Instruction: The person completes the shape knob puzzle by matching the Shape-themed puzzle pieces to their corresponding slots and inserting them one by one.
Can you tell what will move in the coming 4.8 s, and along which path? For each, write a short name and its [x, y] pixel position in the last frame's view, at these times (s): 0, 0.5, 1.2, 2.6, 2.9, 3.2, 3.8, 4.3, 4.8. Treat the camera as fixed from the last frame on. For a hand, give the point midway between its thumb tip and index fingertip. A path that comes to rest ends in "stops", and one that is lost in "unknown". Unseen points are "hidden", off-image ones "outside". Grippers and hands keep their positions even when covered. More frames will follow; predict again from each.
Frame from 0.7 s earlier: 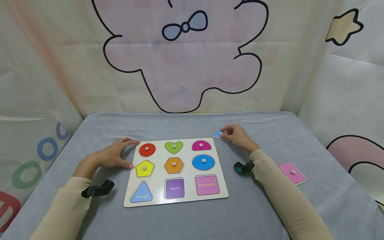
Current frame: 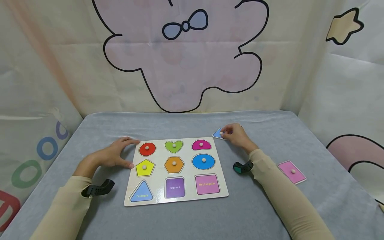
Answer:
blue triangle puzzle piece: [220, 134] [216, 131] [204, 137] [180, 156] [174, 159] [168, 163] [152, 179] [142, 189] [141, 192]
right hand: [225, 134] [221, 131] [208, 138] [183, 157] [177, 161] [171, 166] [154, 180] [143, 190] [143, 193]

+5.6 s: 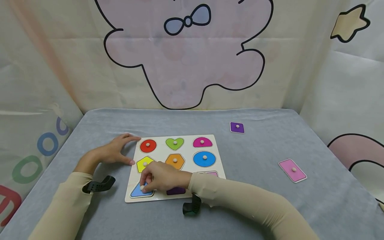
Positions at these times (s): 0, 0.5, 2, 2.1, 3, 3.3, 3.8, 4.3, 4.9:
right hand: [143, 191] [143, 191] [148, 176] [152, 173] [181, 141] [191, 131] [207, 120] [221, 113] [232, 116]

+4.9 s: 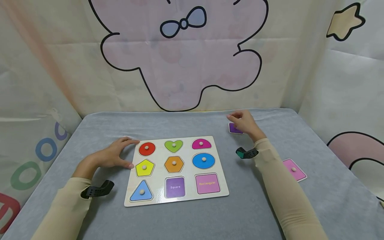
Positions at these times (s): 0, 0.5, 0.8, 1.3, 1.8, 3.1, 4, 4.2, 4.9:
purple square puzzle piece: [235, 129] [235, 129] [236, 128] [236, 128] [237, 128] [222, 129] [202, 140] [199, 143] [190, 157]
right hand: [231, 117] [236, 121] [238, 124] [238, 127] [239, 127] [226, 129] [206, 141] [203, 144] [193, 157]

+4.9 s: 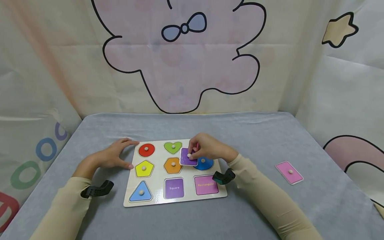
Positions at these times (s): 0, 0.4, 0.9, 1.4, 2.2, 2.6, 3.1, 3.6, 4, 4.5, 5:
purple square puzzle piece: [189, 157] [185, 162] [177, 179] [174, 186] stops
right hand: [192, 158] [188, 164] [180, 180] [177, 187] [176, 189] [177, 189] [176, 190] [172, 184] [176, 175] [201, 167] [236, 157]

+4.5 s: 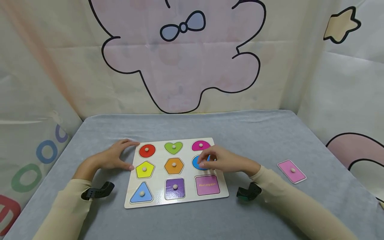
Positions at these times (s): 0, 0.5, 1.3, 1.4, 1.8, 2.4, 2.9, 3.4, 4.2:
pink rectangle puzzle piece: [292, 171] [292, 171] [292, 171] [292, 171] [293, 172] [293, 172] [292, 172] [287, 168] [267, 166]
right hand: [202, 167] [237, 157] [291, 162] [294, 164] [297, 170] [299, 173] [299, 173] [292, 168] [273, 166]

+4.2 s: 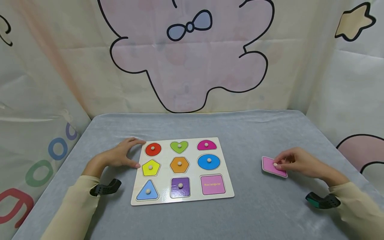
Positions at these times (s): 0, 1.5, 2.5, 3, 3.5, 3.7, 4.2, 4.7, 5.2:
pink rectangle puzzle piece: [274, 167] [233, 164] [217, 170] [214, 174] [213, 178] [213, 181] [213, 183] stops
right hand: [280, 167] [236, 165] [220, 172] [217, 175] [215, 179] [215, 182] [214, 185] stops

